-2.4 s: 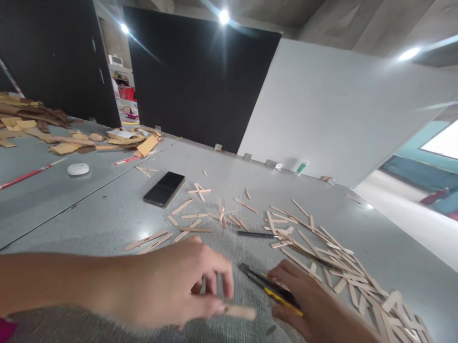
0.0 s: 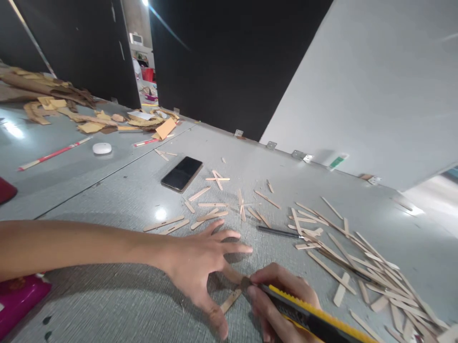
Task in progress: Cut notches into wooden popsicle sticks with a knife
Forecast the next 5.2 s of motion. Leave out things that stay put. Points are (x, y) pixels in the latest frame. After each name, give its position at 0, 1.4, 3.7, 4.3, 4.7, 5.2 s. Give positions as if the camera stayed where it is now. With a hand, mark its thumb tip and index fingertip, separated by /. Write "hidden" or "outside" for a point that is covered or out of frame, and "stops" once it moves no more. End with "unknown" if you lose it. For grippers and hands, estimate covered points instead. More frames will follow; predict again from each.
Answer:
wooden popsicle stick: (230, 301) (224, 304) (222, 314) stops
yellow and black utility knife: (311, 315) (311, 335) hidden hidden hidden hidden
black pen: (280, 232) (280, 232) (378, 199) outside outside (444, 231)
left hand: outside/(257, 294) (232, 336)/(244, 301) outside/(296, 319) outside/(300, 320) outside/(299, 332) (336, 337)/(290, 310)
right hand: (252, 287)/(254, 294) (245, 285)/(253, 318) (364, 197)/(350, 191) unknown

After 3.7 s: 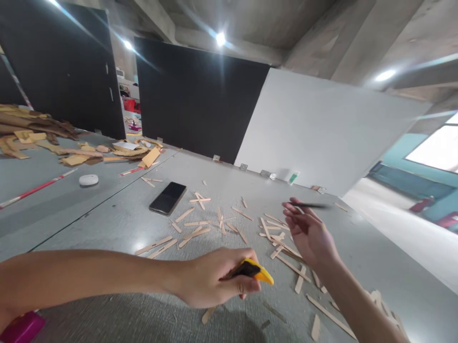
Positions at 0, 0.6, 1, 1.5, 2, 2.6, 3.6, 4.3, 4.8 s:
yellow and black utility knife: (249, 272) (252, 273) (252, 281) (247, 270) (248, 270) (248, 270) (249, 276) (255, 285) (249, 277)
black pen: (308, 205) (323, 223) (324, 218) (305, 218) (288, 219) (297, 228) (295, 230) (287, 229) (346, 215)
left hand: (268, 290)/(252, 288) (272, 291)/(254, 287) (271, 301)/(253, 294) (266, 284)/(248, 282) (264, 277)/(248, 286) (267, 277)/(250, 287) (270, 287)/(249, 297) (270, 296)/(246, 302) (270, 293)/(251, 299)
right hand: (294, 204)/(288, 201) (313, 187)/(313, 243) (297, 183)/(313, 240) (296, 179)/(324, 238) (273, 181)/(291, 229) (274, 193)/(294, 236) (271, 192)/(284, 232) (272, 197)/(294, 248) (296, 187)/(314, 241)

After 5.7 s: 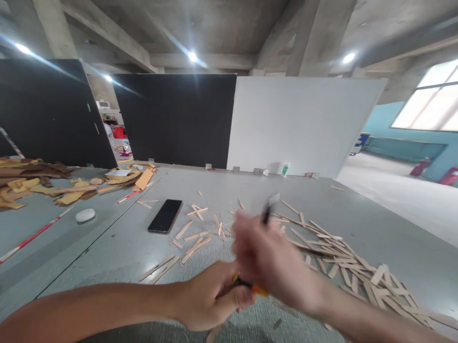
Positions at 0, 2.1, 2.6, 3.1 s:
wooden popsicle stick: (214, 333) (233, 292) (228, 308) (233, 301)
yellow and black utility knife: (242, 283) hidden (287, 292) (287, 297)
black pen: (262, 229) (262, 251) stops
left hand: (259, 291)/(249, 300) (229, 291)/(220, 292) (220, 291)/(230, 292) outside/(251, 317)

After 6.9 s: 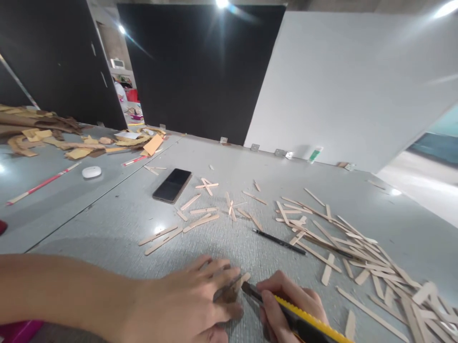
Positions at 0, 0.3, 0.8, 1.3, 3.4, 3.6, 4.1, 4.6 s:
wooden popsicle stick: (238, 287) (235, 290) (238, 283) (239, 284) (236, 261) (236, 261) (236, 261) (237, 270)
yellow and black utility knife: hidden (300, 320) (316, 309) (313, 312) (251, 274) (251, 274) (265, 285) (297, 257)
left hand: (230, 341)/(241, 312) (224, 308)/(222, 314) (227, 334)/(245, 316) (231, 336)/(250, 314) unknown

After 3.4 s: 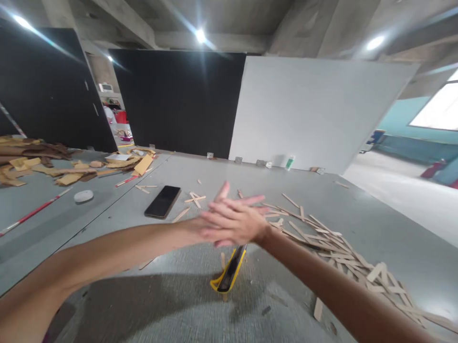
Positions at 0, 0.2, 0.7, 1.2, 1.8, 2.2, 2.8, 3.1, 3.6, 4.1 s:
wooden popsicle stick: (223, 267) (223, 267) (223, 267) (225, 274) (232, 282) (227, 290) stops
yellow and black utility knife: (230, 272) (230, 272) (241, 278) (265, 251) (256, 273) (251, 287) (247, 286) (242, 286) stops
right hand: (215, 224)/(209, 202) (251, 192)/(248, 183) (253, 272)/(233, 263) (264, 246)/(267, 232) unknown

